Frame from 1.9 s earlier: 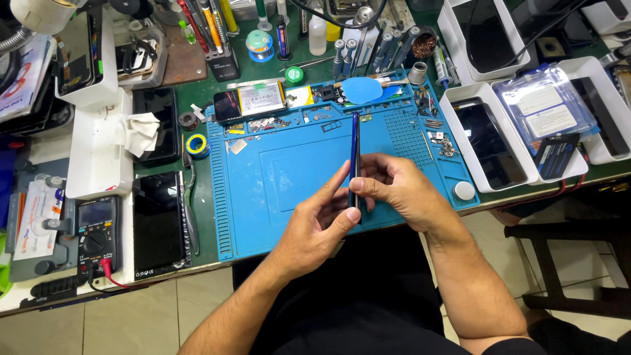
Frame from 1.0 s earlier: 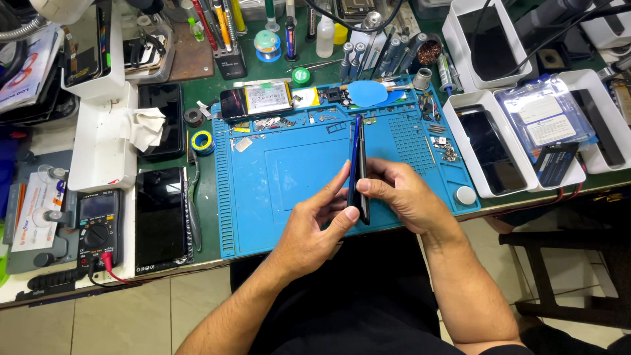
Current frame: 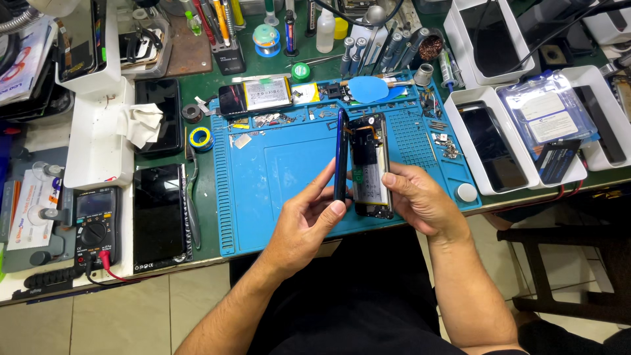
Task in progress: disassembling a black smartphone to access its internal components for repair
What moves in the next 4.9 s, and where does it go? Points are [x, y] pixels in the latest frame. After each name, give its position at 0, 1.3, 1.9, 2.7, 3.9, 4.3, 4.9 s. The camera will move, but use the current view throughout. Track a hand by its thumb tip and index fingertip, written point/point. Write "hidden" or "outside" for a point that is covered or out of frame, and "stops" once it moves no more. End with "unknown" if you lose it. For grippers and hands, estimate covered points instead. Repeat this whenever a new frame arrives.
dark blue phone back cover: [341, 158] [335, 161] [336, 169] [331, 172] [336, 178] [315, 142] [294, 128]
smartphone body with battery: [371, 166] [343, 189] stops
left hand: [345, 204]/[337, 159] [326, 196]/[316, 168] [335, 199]/[314, 164] [328, 202]/[306, 164] [287, 167]/[307, 185] [273, 145]/[268, 140] [253, 126]/[250, 134]
right hand: [378, 176]/[359, 163] [353, 191]/[358, 179] [429, 123]/[397, 121] [420, 122]/[386, 111] [381, 164]/[374, 164] [359, 135]/[353, 134] [336, 124]/[337, 123]

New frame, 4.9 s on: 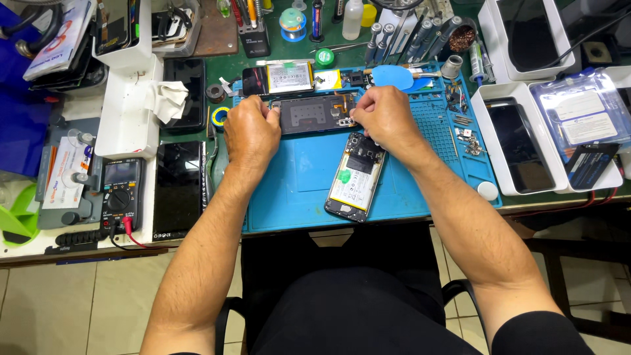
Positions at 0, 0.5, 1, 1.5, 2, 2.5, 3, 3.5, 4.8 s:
smartphone body with battery: [356, 177] [356, 177] [374, 169] [361, 181] [354, 180] stops
left hand: [274, 109]/[269, 118] [369, 191]/[332, 166] [356, 206]/[354, 158] [339, 207]/[349, 160] [313, 175]/[310, 176] [319, 227]/[324, 202] [349, 198]/[342, 166] [346, 200]/[344, 163] [351, 204]/[342, 164]
right hand: [356, 112]/[357, 111] [386, 122]/[380, 127] [401, 151]/[395, 149] [402, 153]/[395, 153] [402, 149]/[394, 149] [398, 153]/[393, 153] [414, 145]/[404, 142] [414, 147]/[403, 147] [418, 39]/[429, 18]

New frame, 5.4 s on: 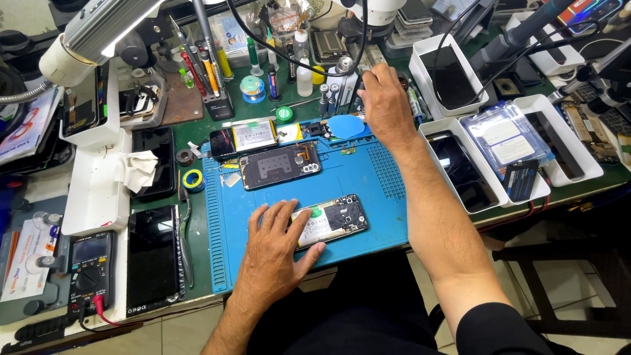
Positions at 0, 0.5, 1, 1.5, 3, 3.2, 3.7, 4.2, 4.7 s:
gray precision screwdriver: hidden hidden [401, 80] [382, 169] [395, 181] [388, 180] [387, 180] [373, 183] [359, 186]
left hand: [323, 245]/[307, 212] [322, 244]/[308, 213] [320, 244]/[309, 209] [317, 241]/[310, 209] [313, 242]/[295, 199] [316, 243]/[295, 197] [316, 241]/[294, 198] [315, 242]/[296, 201] [315, 242]/[294, 203]
right hand: [357, 95]/[363, 79] [362, 86]/[362, 68] [409, 77]/[418, 65] [391, 157]/[384, 150] [383, 190]/[398, 164] [376, 185]/[391, 158] [371, 185]/[385, 159] [346, 185]/[369, 190] [357, 190]/[353, 179]

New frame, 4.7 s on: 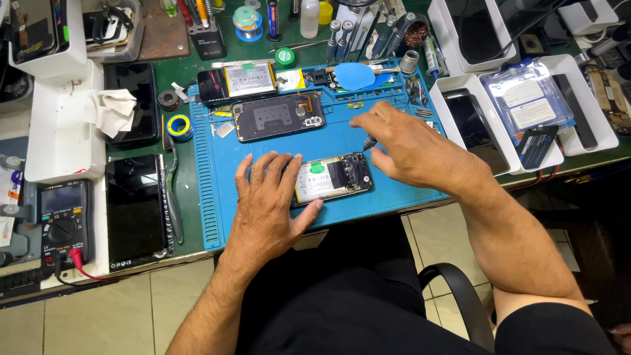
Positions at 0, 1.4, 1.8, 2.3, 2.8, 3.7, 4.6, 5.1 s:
gray precision screwdriver: [370, 143] [375, 139] [388, 117] [353, 113] [379, 134] [372, 136] hidden hidden
left hand: [319, 202]/[298, 158] [319, 203]/[301, 155] [324, 202]/[300, 153] [313, 132]/[305, 128] [273, 115]/[276, 105] [282, 122]/[280, 118] [317, 159]/[304, 157] [314, 156]/[301, 156]
right hand: [367, 147]/[364, 134] [375, 146]/[356, 126] [371, 125]/[372, 99] [340, 112]/[344, 96] [364, 136]/[369, 111] [360, 140]/[360, 113] [332, 143]/[342, 137] [338, 141]/[336, 133]

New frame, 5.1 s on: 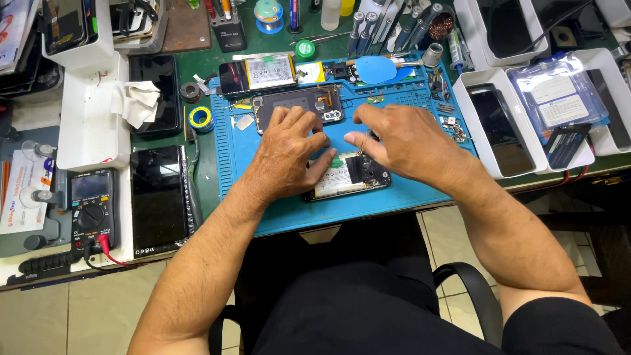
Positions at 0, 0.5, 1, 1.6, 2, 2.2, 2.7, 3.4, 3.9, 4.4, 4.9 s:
gray precision screwdriver: hidden [371, 138] [373, 135] [380, 125] [377, 120] [397, 133] [402, 152] [398, 155] [390, 156] [381, 156] [380, 157]
left hand: [335, 150]/[321, 149] [335, 148]/[322, 149] [334, 146]/[321, 150] [336, 145]/[330, 140] [333, 133]/[327, 134] [310, 117]/[306, 121] [343, 153]/[343, 143] [347, 182]/[356, 182] stops
right hand: [360, 136]/[357, 127] [364, 141]/[361, 130] [370, 143]/[364, 128] [367, 132]/[373, 124] [362, 125]/[367, 117] [379, 134]/[384, 129] [384, 155]/[391, 152] [379, 158]/[386, 156] [365, 150]/[379, 154] [378, 165]/[373, 154] [364, 158]/[377, 158]

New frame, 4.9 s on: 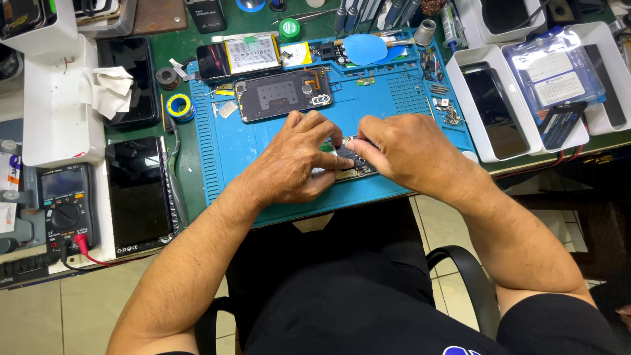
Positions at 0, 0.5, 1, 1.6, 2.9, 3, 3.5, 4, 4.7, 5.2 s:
gray precision screwdriver: [370, 143] [368, 144] [374, 144] [381, 143] [391, 161] [395, 160] [420, 159] [413, 157] hidden hidden
left hand: [335, 172]/[346, 171] [335, 172]/[346, 171] [333, 171]/[345, 170] [326, 156]/[329, 163] [334, 157]/[353, 151] [331, 153]/[352, 146] [351, 170]/[353, 161] stops
right hand: [354, 144]/[368, 144] [366, 151]/[355, 139] [359, 146]/[364, 143] [368, 151]/[373, 147] [379, 157]/[385, 154] [383, 154]/[390, 152] [406, 152]/[414, 151] [397, 149]/[405, 151] [379, 162]/[393, 150] [382, 161]/[392, 147]

